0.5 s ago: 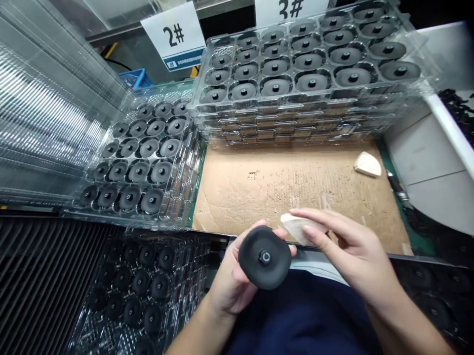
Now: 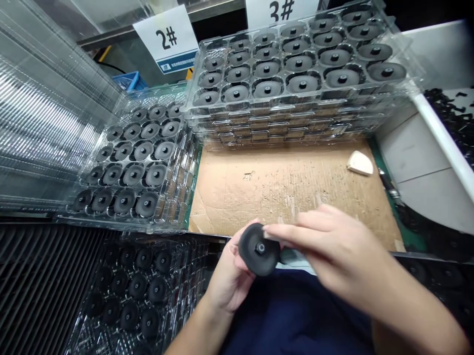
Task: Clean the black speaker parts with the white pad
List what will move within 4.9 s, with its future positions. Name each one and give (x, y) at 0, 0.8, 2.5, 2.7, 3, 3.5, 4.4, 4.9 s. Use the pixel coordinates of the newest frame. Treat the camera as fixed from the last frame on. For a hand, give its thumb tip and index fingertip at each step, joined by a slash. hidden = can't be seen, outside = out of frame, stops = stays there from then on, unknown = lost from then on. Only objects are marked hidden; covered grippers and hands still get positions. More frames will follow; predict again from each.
white wedge-shaped pad: (273, 236) (252, 222) (295, 216) (289, 222) (280, 230) (283, 269) (231, 251) (276, 207)
black round speaker part: (260, 248) (257, 240) (274, 254) (270, 254) (260, 248) (249, 236) (243, 239) (245, 253)
left hand: (251, 263)/(259, 223) (248, 238)/(256, 214) (265, 259)/(277, 227) (259, 267)/(261, 221) (244, 269)/(255, 221) (248, 261)/(237, 215) (246, 249)/(249, 220) (230, 264)/(245, 222)
right hand: (292, 242)/(259, 242) (279, 229)/(261, 211) (309, 224)/(286, 212) (289, 234)/(260, 235) (285, 222)/(275, 219) (285, 259)/(269, 254) (250, 258)/(230, 252) (278, 208)/(263, 207)

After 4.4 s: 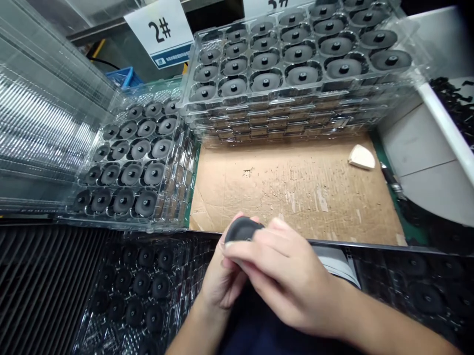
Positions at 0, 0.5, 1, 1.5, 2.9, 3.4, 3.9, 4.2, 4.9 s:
white wedge-shaped pad: (232, 248) (277, 203) (280, 212) stops
black round speaker part: (244, 237) (246, 250) (259, 246) (268, 266) hidden hidden hidden hidden hidden
black round speaker part: hidden hidden hidden hidden hidden hidden hidden (284, 224) (243, 236)
left hand: (246, 247)/(249, 217) (230, 262)/(245, 219) (270, 274)/(232, 219) (283, 295)/(238, 219) unknown
right hand: (250, 257)/(230, 250) (278, 204)/(263, 203) (290, 219)/(278, 212) (283, 276)/(270, 266) (266, 335)/(249, 325) unknown

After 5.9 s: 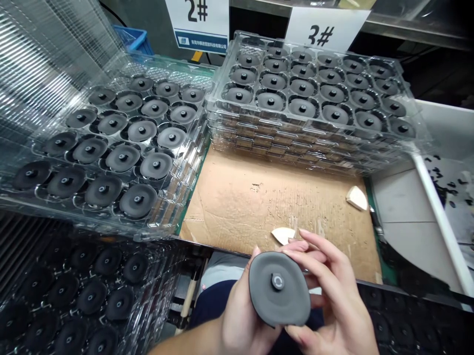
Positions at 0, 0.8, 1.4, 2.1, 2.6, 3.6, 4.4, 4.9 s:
black round speaker part: (278, 288) (319, 298) (386, 308) (447, 303) (431, 354) (426, 285) hidden hidden
left hand: (269, 243)/(311, 246) (281, 246)/(331, 247) (312, 254)/(347, 253) (366, 275)/(348, 257) (342, 320)/(322, 264) (312, 297)/(317, 292) unknown
right hand: (290, 332)/(288, 255) (322, 342)/(311, 260) (367, 349)/(361, 267) (399, 320)/(372, 259) (334, 325)/(339, 276) (399, 268)/(416, 267) outside unknown

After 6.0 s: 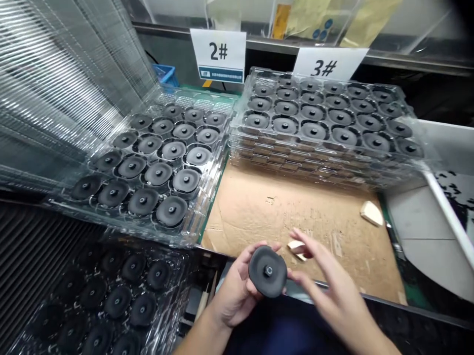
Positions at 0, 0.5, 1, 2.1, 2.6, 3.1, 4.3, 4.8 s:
white wedge-shaped pad: (298, 248) (292, 252) (289, 254) (457, 350) (355, 285) (331, 271) (406, 337) (373, 283)
black round speaker part: (267, 271) (257, 261) (284, 276) hidden (354, 307) (308, 288) hidden hidden
left hand: (259, 291)/(266, 245) (243, 271)/(254, 240) (302, 286)/(291, 251) unknown
right hand: (292, 268)/(294, 232) (287, 249)/(286, 244) (305, 284)/(282, 270) outside/(423, 328) (365, 284)/(344, 268) (343, 288)/(318, 272) outside/(419, 346) outside/(402, 321)

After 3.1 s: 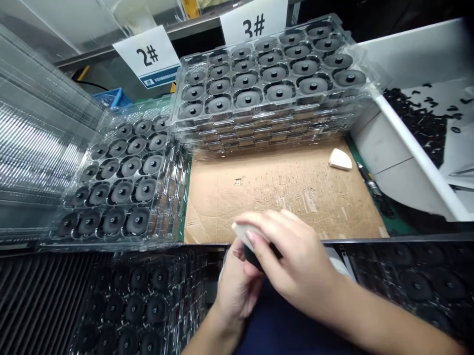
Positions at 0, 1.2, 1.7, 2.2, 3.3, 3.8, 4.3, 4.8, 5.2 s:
white wedge-shaped pad: (247, 235) (279, 273) (278, 233) (277, 210) (220, 255) (289, 209) (322, 219) (285, 218) (318, 238)
black round speaker part: (256, 254) hidden hidden (267, 246) (240, 244) (261, 252) (286, 242) (276, 236) (269, 232)
right hand: (254, 246)/(236, 239) (333, 285)/(291, 277) (336, 265)/(291, 260) (291, 217)/(268, 216) (241, 269)/(220, 259) (296, 211)/(279, 204) (326, 230)/(310, 216) (304, 232)/(280, 225) (321, 236)/(307, 222)

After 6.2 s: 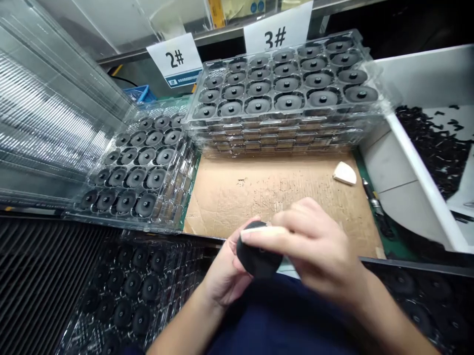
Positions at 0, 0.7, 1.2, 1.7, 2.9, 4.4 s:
white wedge-shaped pad: (261, 234) (241, 242) (263, 238) (227, 226) (236, 221) (242, 221)
black round speaker part: (248, 243) (244, 234) (228, 223) (237, 225) hidden (240, 245)
right hand: (283, 234)/(254, 232) (273, 253)/(253, 236) (266, 239)/(254, 231) (252, 234)/(235, 218) (260, 223)/(240, 226) (254, 252)/(251, 244)

